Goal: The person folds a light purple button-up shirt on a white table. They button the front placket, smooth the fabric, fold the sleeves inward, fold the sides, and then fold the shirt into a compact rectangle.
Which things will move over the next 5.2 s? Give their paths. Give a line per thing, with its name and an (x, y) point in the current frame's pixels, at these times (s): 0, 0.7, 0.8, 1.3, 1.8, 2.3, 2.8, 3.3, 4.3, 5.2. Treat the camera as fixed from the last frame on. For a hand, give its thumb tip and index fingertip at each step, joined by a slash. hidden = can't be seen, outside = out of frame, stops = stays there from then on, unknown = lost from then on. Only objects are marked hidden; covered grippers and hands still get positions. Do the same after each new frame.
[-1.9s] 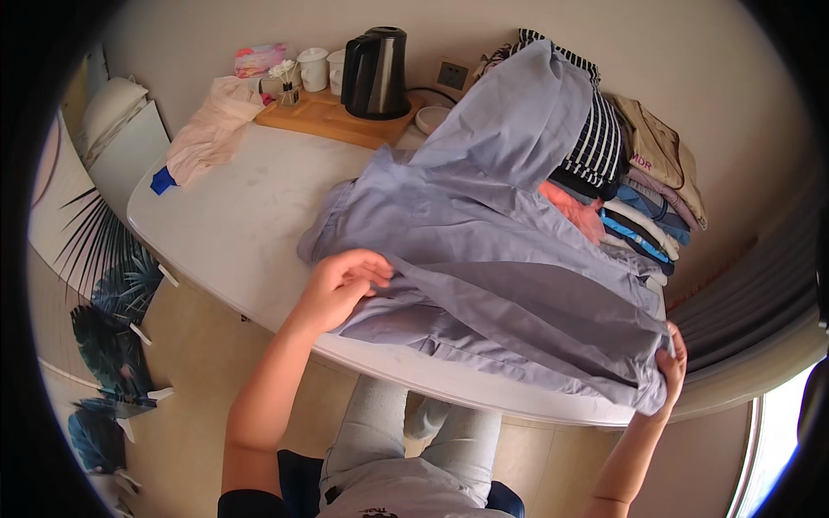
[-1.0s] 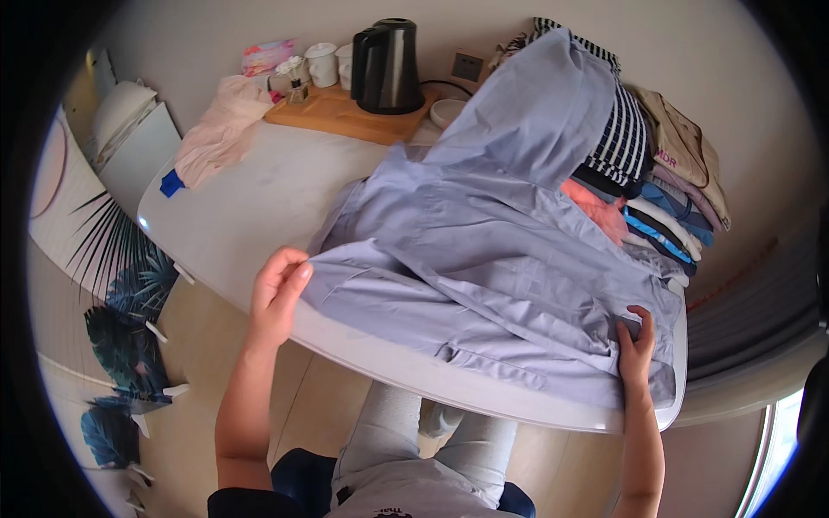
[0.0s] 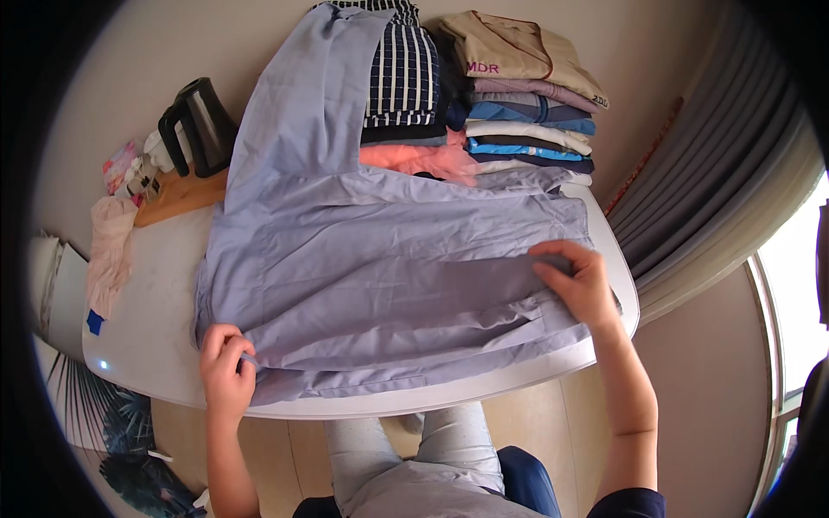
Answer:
light purple button-up shirt: (389, 265) (436, 257) (436, 257) (406, 272) (394, 273) (393, 277) (380, 283) (356, 291) (422, 301) (394, 304)
left hand: (242, 361)/(244, 352) (316, 325)/(301, 295) (315, 327)/(299, 302) (327, 354)/(312, 317) (395, 353)/(407, 308) (229, 229)/(236, 232) (227, 233)/(234, 237) (243, 241)/(255, 249) (251, 268)/(244, 226) (238, 274)/(238, 235)
right hand: (538, 269)/(533, 253) (572, 298)/(585, 282) (572, 302)/(586, 287) (589, 294)/(598, 276) (471, 207)/(468, 184) (515, 243)/(513, 231) (391, 198)/(389, 148) (392, 84)/(360, 82) (553, 238)/(576, 258) (565, 216)/(573, 209)

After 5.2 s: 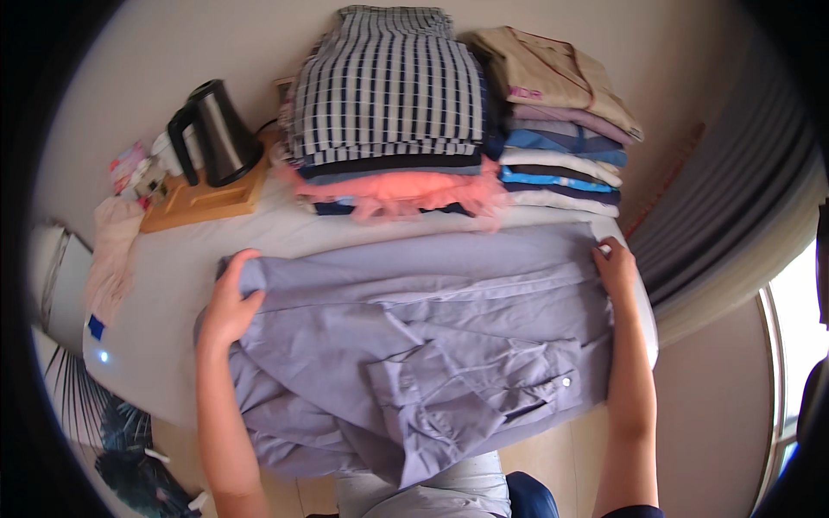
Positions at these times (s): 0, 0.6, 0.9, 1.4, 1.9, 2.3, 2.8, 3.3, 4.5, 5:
light purple button-up shirt: (421, 337) (404, 335) (408, 334) (412, 341) (428, 338) (426, 337) (415, 344) (398, 349) (422, 344) (437, 340)
left hand: (255, 295)/(257, 253) (237, 259)/(242, 263) (248, 264)/(251, 246) (241, 290)/(252, 260) (243, 276)/(247, 252) (248, 293)/(250, 249) (254, 320)/(281, 294) (301, 348)/(315, 338) (279, 287)/(282, 294) (393, 331)/(400, 284)
right hand: (596, 250)/(604, 243) (605, 239)/(605, 228) (613, 245)/(612, 230) (598, 246)/(596, 235) (596, 228)/(597, 229) (592, 224)/(592, 209) (475, 389)/(449, 346) (443, 417)/(422, 383) (565, 208)/(559, 202) (542, 253)/(550, 224)

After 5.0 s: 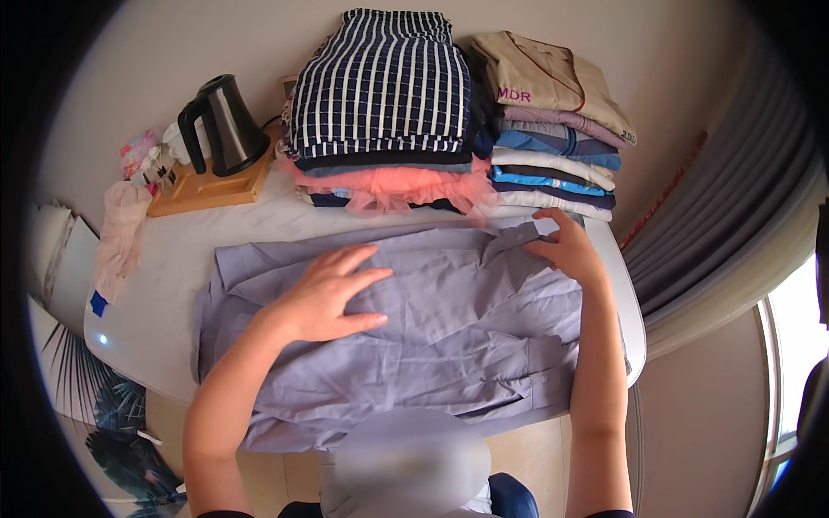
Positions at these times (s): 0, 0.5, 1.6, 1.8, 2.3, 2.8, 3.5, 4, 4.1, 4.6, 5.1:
light purple button-up shirt: (421, 330) (369, 338) (374, 334) (377, 335) (368, 336) (363, 333) (367, 331) (380, 326) (385, 326) (403, 326) (446, 334)
left hand: (377, 317)/(386, 273) (244, 214)/(247, 209) (241, 246)/(246, 234) (246, 255)/(246, 251) (184, 279)/(178, 268) (235, 407)/(249, 422) (309, 431)/(303, 411) (310, 442)/(304, 439) (312, 452)/(304, 446) (403, 327)/(408, 276) (413, 387)/(431, 331)
right hand: (529, 250)/(539, 223) (445, 279)/(433, 262) (394, 244)/(393, 225) (398, 243)/(398, 225) (394, 230)/(397, 216) (358, 420)/(344, 388) (405, 449)/(393, 433) (431, 433)/(420, 434) (429, 436)/(419, 437) (377, 444)/(363, 428) (489, 412)/(497, 371)

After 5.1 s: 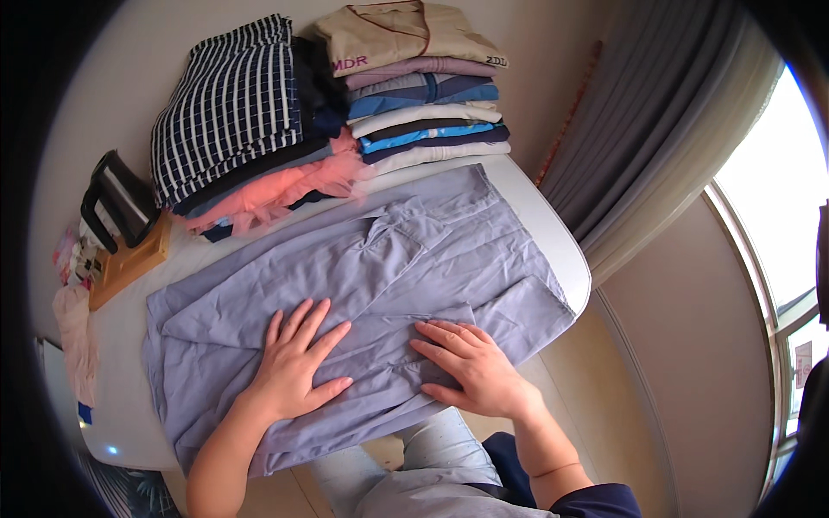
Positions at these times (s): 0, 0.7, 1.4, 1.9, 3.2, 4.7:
light purple button-up shirt: (367, 321) (357, 315) (337, 326) (329, 328) (288, 342) (345, 332)
left hand: (347, 384)/(344, 325) (310, 295)/(302, 256) (326, 300)/(317, 255) (264, 250)/(240, 219) (175, 409)/(155, 395) (512, 383)/(521, 351)
right hand: (428, 387)/(420, 343) (400, 217)/(423, 201) (413, 214)/(423, 184) (428, 208)/(426, 191) (414, 217)/(414, 192) (433, 192)/(459, 166)

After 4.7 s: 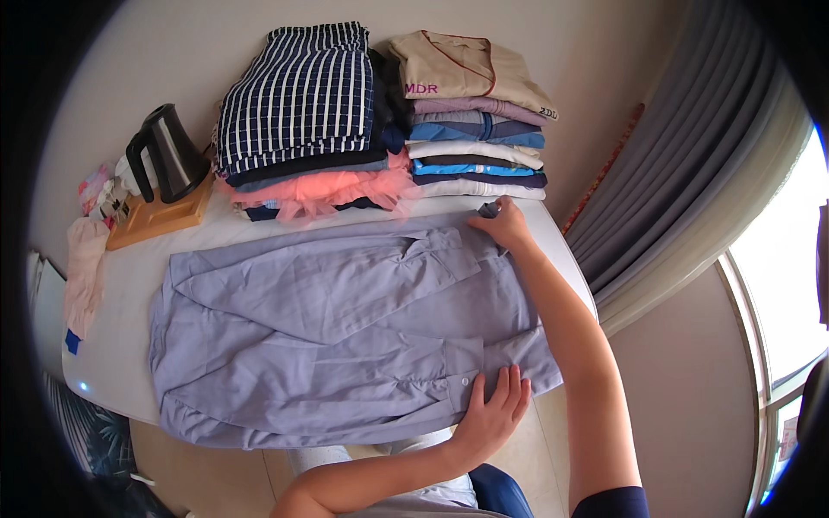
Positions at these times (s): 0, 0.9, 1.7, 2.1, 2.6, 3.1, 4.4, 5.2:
light purple button-up shirt: (360, 334) (289, 340) (265, 335) (267, 367) (267, 376) (255, 354) (309, 340) (310, 341)
left hand: (508, 410)/(523, 381) (340, 454)/(344, 448) (301, 434)/(290, 379) (327, 466)/(300, 413) (341, 473)/(310, 417) (362, 441)/(324, 383) (209, 304)/(216, 285) (286, 291)/(290, 248)
right hand: (467, 221)/(494, 202) (389, 179)/(381, 176) (341, 458)/(307, 403) (374, 450)/(320, 415) (387, 410)/(361, 357) (306, 340)/(286, 291) (392, 265)/(384, 260) (316, 322)/(301, 280)

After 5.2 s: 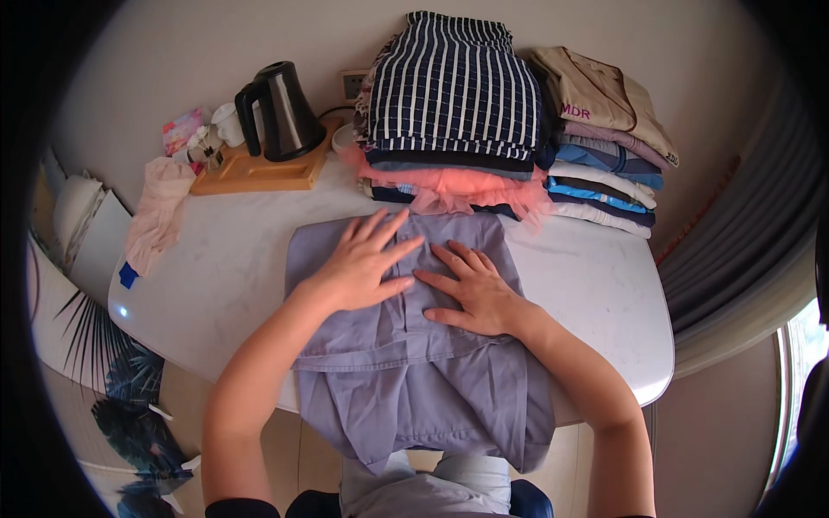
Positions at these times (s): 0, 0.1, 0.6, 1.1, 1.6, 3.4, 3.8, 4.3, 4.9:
left hand: (403, 280)/(415, 238) (403, 294)/(411, 253) (386, 227)/(384, 222) (396, 243)/(392, 240) (390, 238)/(390, 235) (387, 241)/(347, 245) (364, 223)/(339, 240) (362, 222)/(336, 241) (361, 224)/(345, 227)
right hand: (430, 318)/(421, 272) (434, 327)/(425, 281) (477, 236)/(484, 232) (497, 238)/(500, 239) (486, 244)/(489, 242) (494, 227)/(506, 238) (505, 228)/(517, 235) stops

